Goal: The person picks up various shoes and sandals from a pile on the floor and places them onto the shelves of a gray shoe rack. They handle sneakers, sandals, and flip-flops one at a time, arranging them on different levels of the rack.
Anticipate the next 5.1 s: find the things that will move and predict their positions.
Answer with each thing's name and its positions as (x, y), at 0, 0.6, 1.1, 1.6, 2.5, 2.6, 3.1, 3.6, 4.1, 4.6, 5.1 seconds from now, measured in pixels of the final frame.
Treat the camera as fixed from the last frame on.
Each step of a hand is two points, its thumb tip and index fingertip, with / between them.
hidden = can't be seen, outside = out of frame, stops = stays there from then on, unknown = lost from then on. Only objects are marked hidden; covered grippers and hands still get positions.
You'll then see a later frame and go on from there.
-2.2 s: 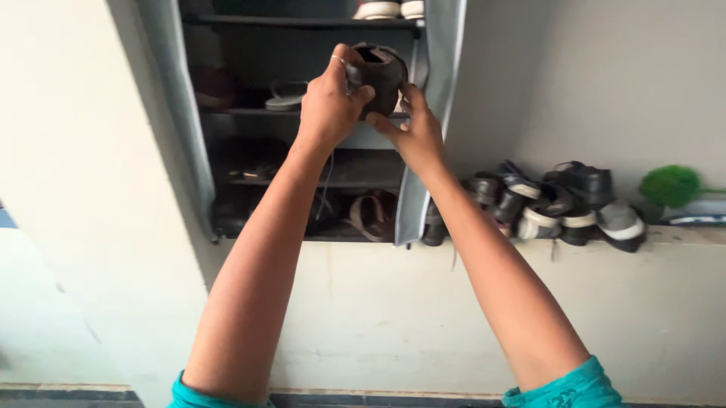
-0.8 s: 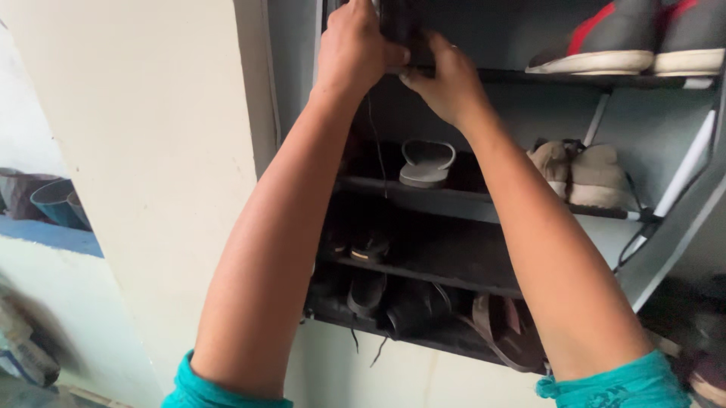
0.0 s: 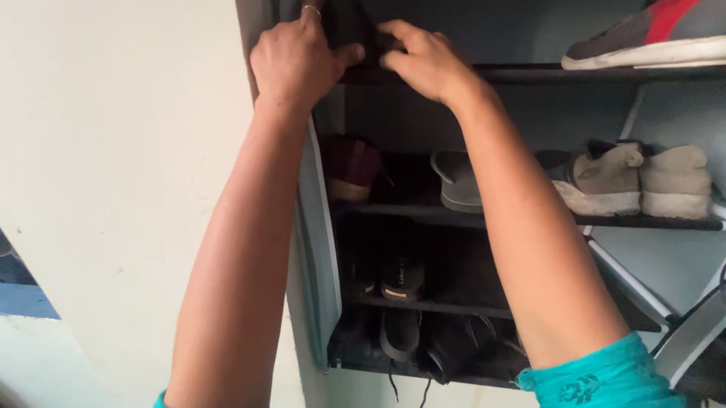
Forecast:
dark brown lace-up shoe: (346, 28) (347, 39) (349, 44) (354, 50) hidden hidden hidden hidden hidden hidden hidden
left hand: (360, 54)/(311, 1) (335, 63)/(313, 39) (338, 67)/(317, 43) (328, 83)/(334, 33) (433, 137)/(466, 92) (467, 145)/(503, 104) (688, 222)/outside outside outside outside outside
right hand: (387, 61)/(387, 28) (357, 62)/(387, 58) (366, 63)/(381, 61) (377, 72)/(387, 62) (542, 154)/(526, 133) (582, 161)/(562, 139) outside outside outside outside outside

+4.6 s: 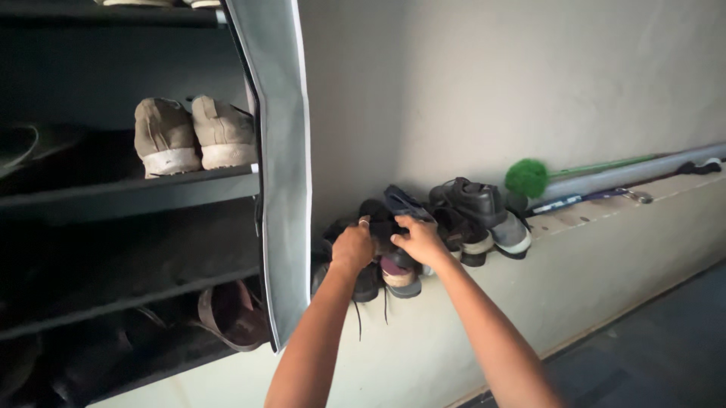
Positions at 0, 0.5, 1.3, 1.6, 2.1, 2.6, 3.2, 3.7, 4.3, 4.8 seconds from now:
dark brown lace-up shoe: (375, 222) (378, 219) (375, 194) (378, 185) (379, 158) (245, 107) outside hidden outside outside
left hand: (373, 237)/(365, 214) (386, 245)/(368, 221) (380, 238)/(374, 211) (382, 233)/(371, 199) (374, 224)/(363, 175) (255, 217)/(210, 134) unknown
right hand: (394, 237)/(397, 218) (389, 238)/(388, 217) (387, 236)/(394, 206) (394, 229)/(402, 194) (395, 224)/(415, 162) (281, 219)/(325, 115) outside unknown

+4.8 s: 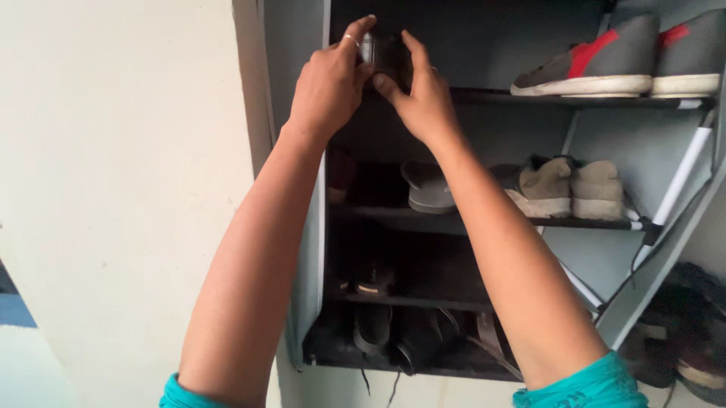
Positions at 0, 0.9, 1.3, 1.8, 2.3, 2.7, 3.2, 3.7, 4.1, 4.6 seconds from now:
dark brown lace-up shoe: hidden (333, 53) (333, 53) (333, 53) (326, 52) (312, 48) (311, 49) (315, 57) (310, 63) (309, 61)
dark brown lace-up shoe: (385, 54) (380, 61) (375, 60) (375, 64) (379, 63) (384, 65) (385, 60) (375, 71) (366, 76) (368, 75)
left hand: (367, 67)/(367, 17) (361, 77)/(360, 79) (360, 79)/(353, 82) (359, 86)/(352, 87) (354, 89)/(350, 81) (334, 73)/(321, 48) (329, 56)/(323, 39) (341, 62)/(322, 41) (328, 62)/(321, 44) (336, 76)/(324, 57)
right hand: (375, 79)/(406, 30) (375, 76)/(408, 42) (368, 71)/(404, 45) (374, 58)/(412, 41) (367, 71)/(406, 48) (372, 73)/(408, 54) (373, 65)/(409, 43) (377, 69)/(402, 56) (376, 81)/(390, 48) (384, 76)/(409, 28)

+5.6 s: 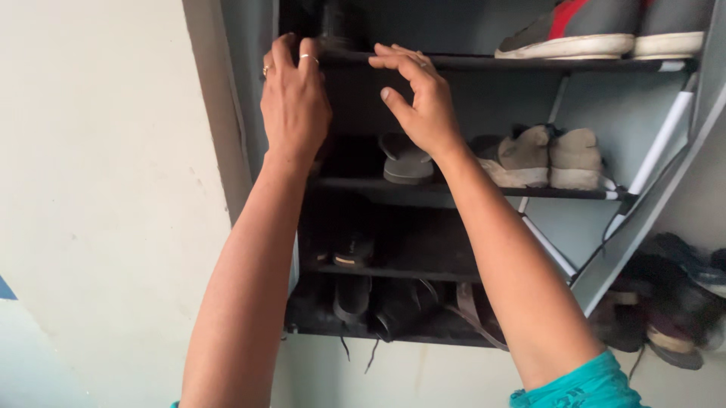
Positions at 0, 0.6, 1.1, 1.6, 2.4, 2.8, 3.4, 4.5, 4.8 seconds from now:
blue-gray strap sandal: (694, 264) (694, 264) (694, 264) (694, 264) (694, 264) (694, 264) (708, 269) (700, 263) outside
left hand: (314, 71)/(309, 45) (360, 130)/(360, 104) (410, 200)/(411, 172) (518, 205)/(529, 184) outside outside (702, 295)/(698, 265) (716, 285)/(707, 268) outside/(720, 271)
right hand: (384, 91)/(374, 62) (477, 122)/(475, 94) (552, 195)/(554, 164) (680, 214)/(685, 185) outside outside outside (716, 288)/(709, 293) (725, 287)/(721, 287)

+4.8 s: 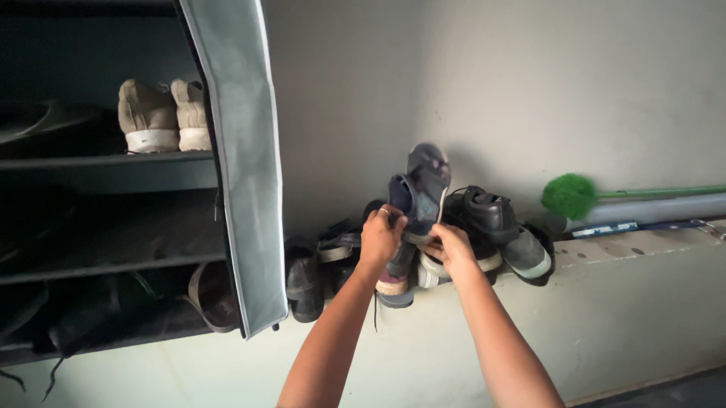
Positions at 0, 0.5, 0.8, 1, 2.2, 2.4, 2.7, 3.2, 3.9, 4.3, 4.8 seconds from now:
blue-gray strap sandal: (421, 190) (417, 180) (404, 192) (390, 202) (116, 311) (99, 307) (126, 267) (190, 226) (218, 210) (231, 212) (239, 207)
left hand: (404, 219)/(397, 215) (389, 224)/(380, 214) (355, 243)/(348, 228) (329, 260)/(322, 242) (49, 392)/(51, 375) (39, 385)/(45, 367) (99, 350)/(82, 308) (175, 288)/(145, 248) (209, 250)/(197, 221) (220, 252)/(212, 225) (227, 242)/(217, 215)
right hand: (432, 228)/(431, 229) (411, 236)/(409, 232) (384, 253)/(390, 237) (360, 270)/(376, 237) (103, 406)/(128, 368) (98, 384)/(119, 360) (139, 315)/(146, 307) (206, 256)/(226, 227) (227, 246)/(229, 225) (231, 245)/(233, 222) (238, 238)/(239, 226)

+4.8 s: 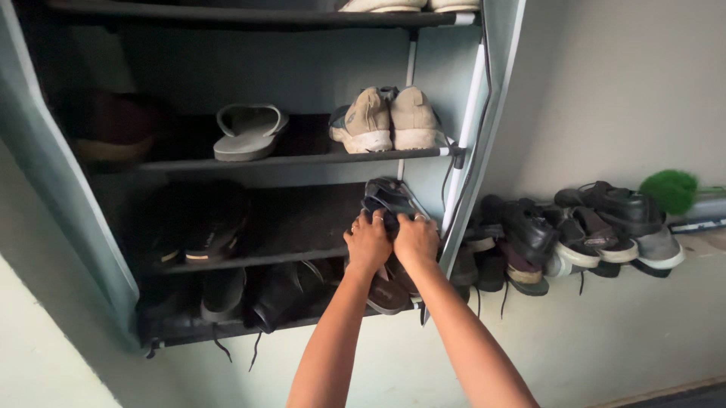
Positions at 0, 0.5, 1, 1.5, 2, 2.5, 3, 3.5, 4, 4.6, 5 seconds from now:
blue-gray strap sandal: (483, 236) (483, 236) (483, 236) (483, 236) (497, 228) (474, 227) (473, 219) (493, 207) (533, 208) (534, 242) (503, 283)
left hand: (389, 233)/(378, 209) (384, 226)/(370, 203) (445, 212)/(455, 190) (534, 230)/(546, 210) (507, 235)/(505, 221) (484, 239)/(475, 232) (496, 242)/(494, 236) (514, 246)/(516, 233) (549, 255)/(546, 238) (539, 325)/(545, 277) (526, 398)/(512, 324)
right hand: (405, 229)/(401, 218) (390, 227)/(386, 199) (480, 211)/(464, 202) (564, 210)/(547, 199) (511, 233)/(510, 221) (490, 234)/(483, 234) (499, 223)/(489, 231) (515, 226)/(508, 223) (550, 239)/(545, 226) (552, 297)/(556, 268) (536, 356)/(539, 314)

